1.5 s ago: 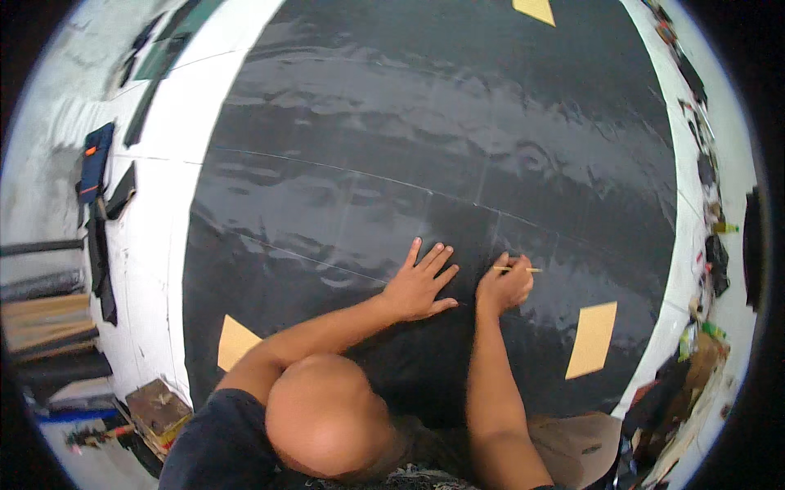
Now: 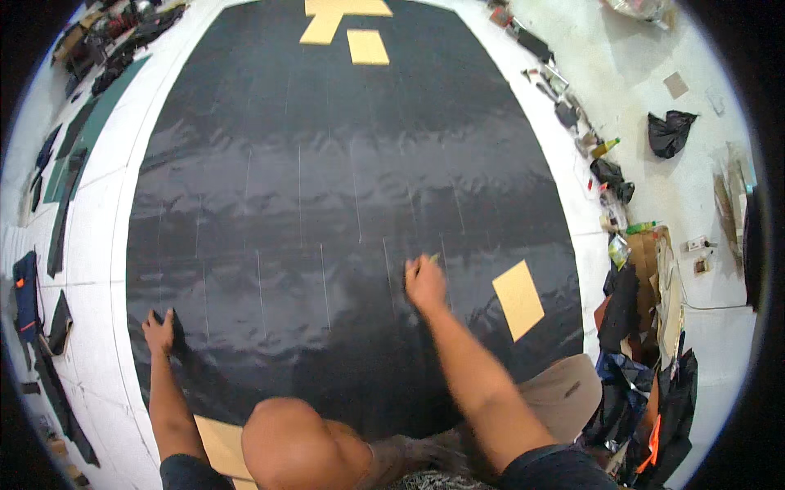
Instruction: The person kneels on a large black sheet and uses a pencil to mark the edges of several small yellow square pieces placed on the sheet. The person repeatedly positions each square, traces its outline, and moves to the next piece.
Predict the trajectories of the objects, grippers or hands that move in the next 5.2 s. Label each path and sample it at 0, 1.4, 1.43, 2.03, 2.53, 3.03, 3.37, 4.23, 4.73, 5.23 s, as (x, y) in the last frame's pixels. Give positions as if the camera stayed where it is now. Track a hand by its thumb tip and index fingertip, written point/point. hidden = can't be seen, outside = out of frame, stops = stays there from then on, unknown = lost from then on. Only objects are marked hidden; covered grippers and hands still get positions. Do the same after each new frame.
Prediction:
thin yellow pencil: (432, 258) (547, 288) (545, 289) (550, 332) (537, 299) (547, 220) (555, 204) (558, 189) stops
yellow rectangular card template: (518, 300) (526, 319) (525, 320) (524, 318) (546, 264) (562, 189) (566, 168) (552, 157) (556, 155) (561, 151)
large yellow square card template: (222, 447) (203, 382) (200, 382) (203, 368) stops
left hand: (173, 309)/(152, 307) (227, 406)/(208, 393) (225, 405)/(206, 392) (272, 292)/(270, 274) (462, 223)/(459, 205) (477, 230)/(471, 210) (472, 237)/(466, 218) (466, 249)/(458, 228) (462, 249)/(455, 227) (509, 184)/(505, 170)
right hand: (412, 265)/(420, 264) (538, 292)/(544, 295) (538, 293)/(543, 296) (542, 342)/(548, 333) (526, 295)/(535, 287) (540, 217)/(547, 213) (548, 199)/(552, 197) (552, 186)/(551, 179) stops

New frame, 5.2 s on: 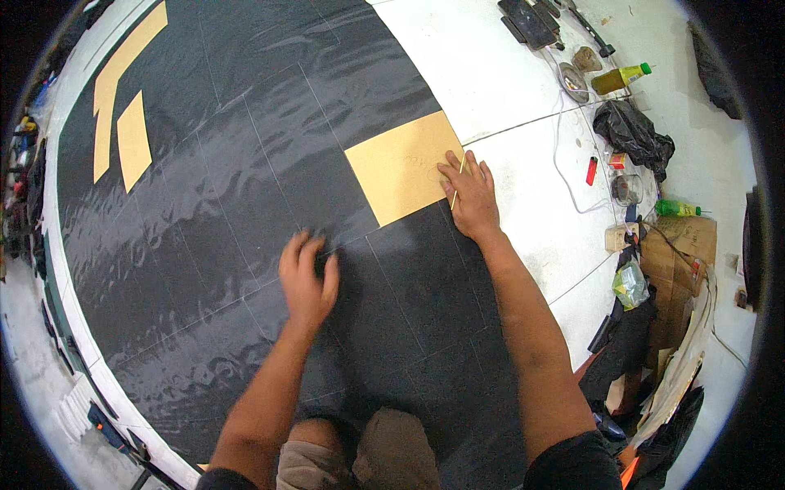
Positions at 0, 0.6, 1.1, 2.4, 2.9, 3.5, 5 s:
thin yellow pencil: (457, 183) (463, 184) (464, 186) (475, 190) (469, 185) hidden hidden
yellow rectangular card template: (405, 167) (406, 167) (405, 168) (408, 171) (406, 171) (407, 293) hidden
large yellow square card template: (213, 475) (213, 475) (213, 475) (213, 475) (213, 475) (213, 475) (271, 378)
left hand: (330, 265)/(316, 244) (371, 205)/(358, 173) (377, 212)/(359, 176) unknown
right hand: (445, 182)/(441, 165) (449, 183)/(447, 166) (449, 185)/(449, 167) (456, 186)/(462, 170) (446, 187)/(456, 168) (448, 282)/(456, 263) (355, 369)/(348, 348)

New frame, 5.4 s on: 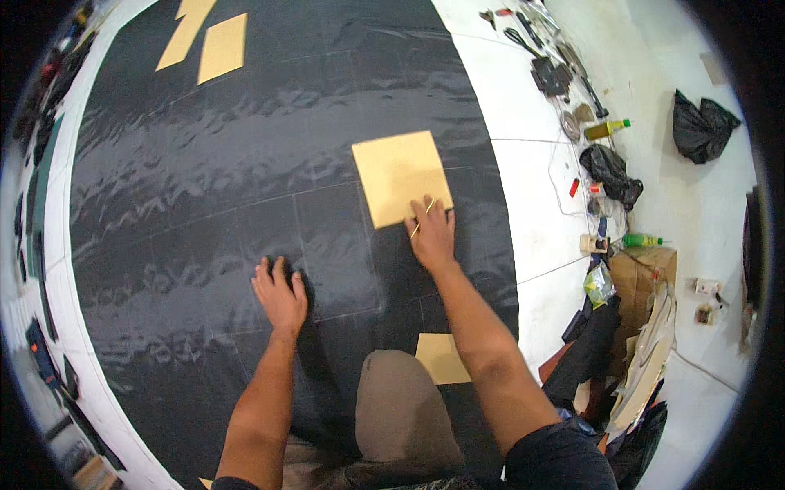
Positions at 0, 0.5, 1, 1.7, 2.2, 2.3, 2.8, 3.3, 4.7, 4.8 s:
thin yellow pencil: (423, 217) (465, 168) (466, 177) (468, 179) (468, 182) (468, 181) (446, 113) (388, 167) hidden hidden
large yellow square card template: (402, 178) (450, 110) (452, 101) (447, 100) (446, 103) (445, 103) (423, 57) (353, 93) (148, 418) (156, 417)
left hand: (294, 277)/(278, 261) (287, 271)/(263, 260) (287, 277)/(262, 266) unknown
right hand: (406, 220)/(414, 201) (451, 165)/(458, 153) (451, 175)/(457, 163) (452, 172)/(460, 164) (454, 177)/(459, 165) (453, 176)/(459, 165) (436, 109)/(443, 101) (373, 165)/(383, 152) (457, 348)/(469, 333) (463, 348)/(477, 332)

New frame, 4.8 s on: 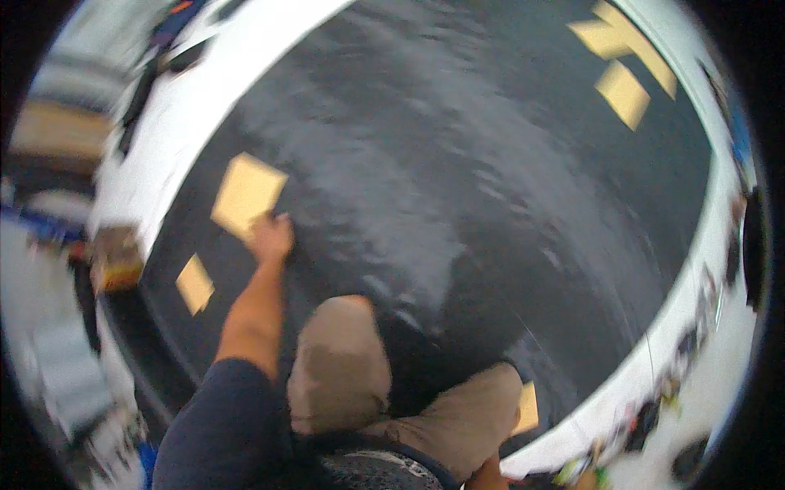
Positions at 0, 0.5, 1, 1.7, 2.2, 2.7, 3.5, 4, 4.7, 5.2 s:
thin yellow pencil: hidden hidden (615, 337) (611, 340) (616, 319) (615, 324) (613, 336) stops
yellow rectangular card template: (525, 409) (611, 351) (647, 319) (650, 309) (655, 295) stops
left hand: (278, 216)/(260, 216) (485, 241)/(487, 227) (612, 280)/(622, 270) (615, 276)/(625, 266) (615, 278)/(625, 269) (611, 283)/(623, 268) stops
right hand: (500, 409)/(512, 408) (577, 341)/(588, 342) (615, 326)/(622, 327) (610, 328)/(618, 328) (614, 309)/(621, 307) (614, 314)/(621, 313) (612, 323)/(617, 324) stops

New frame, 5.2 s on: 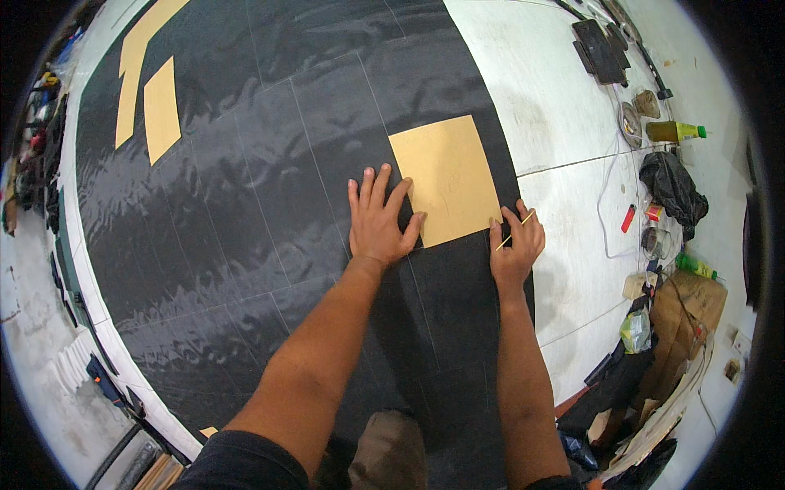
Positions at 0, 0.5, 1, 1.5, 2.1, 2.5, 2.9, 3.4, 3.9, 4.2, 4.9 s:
thin yellow pencil: (515, 230) (516, 229) (514, 228) (521, 223) (411, 127) (434, 124) (495, 116) (493, 155) (516, 241) (516, 243) (457, 317)
yellow rectangular card template: (446, 179) (446, 178) (443, 177) (443, 178) (447, 182) (444, 183) (442, 182) (440, 181) (444, 181) (439, 179) (429, 177)
right hand: (494, 224)/(505, 211) (494, 221)/(505, 208) (491, 221)/(502, 208) (513, 217)/(520, 201) (403, 126)/(401, 126) (425, 124)/(424, 123) (484, 113)/(481, 116) (491, 158)/(491, 156) (509, 234)/(507, 231) (506, 236)/(508, 231) (449, 308)/(452, 298)

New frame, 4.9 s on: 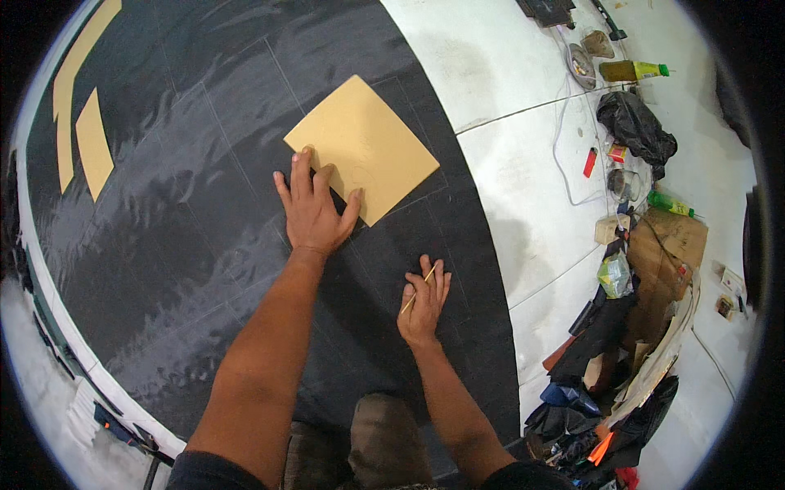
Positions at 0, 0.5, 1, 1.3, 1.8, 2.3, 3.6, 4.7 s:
thin yellow pencil: (418, 289) (422, 267) (433, 237) (425, 279) (408, 404) (446, 412) hidden (422, 459)
yellow rectangular card template: (362, 149) (352, 176) (101, 254) stops
large yellow square card template: (227, 452) (227, 452) (227, 452) (227, 452) (227, 452) (227, 452) (206, 398) (205, 383)
left hand: (354, 192)/(326, 165) (349, 218)/(326, 181) (159, 337)/(144, 331) (266, 425)/(257, 419) (262, 441)/(252, 446) (289, 452)/(287, 458) (243, 399)/(227, 392) (312, 446)/(302, 447)
right hand: (408, 281)/(409, 271) (410, 267)/(415, 256) (427, 233)/(438, 221) (407, 284)/(417, 253) (388, 411)/(396, 383) (422, 414)/(433, 391) outside (402, 459)/(404, 448)

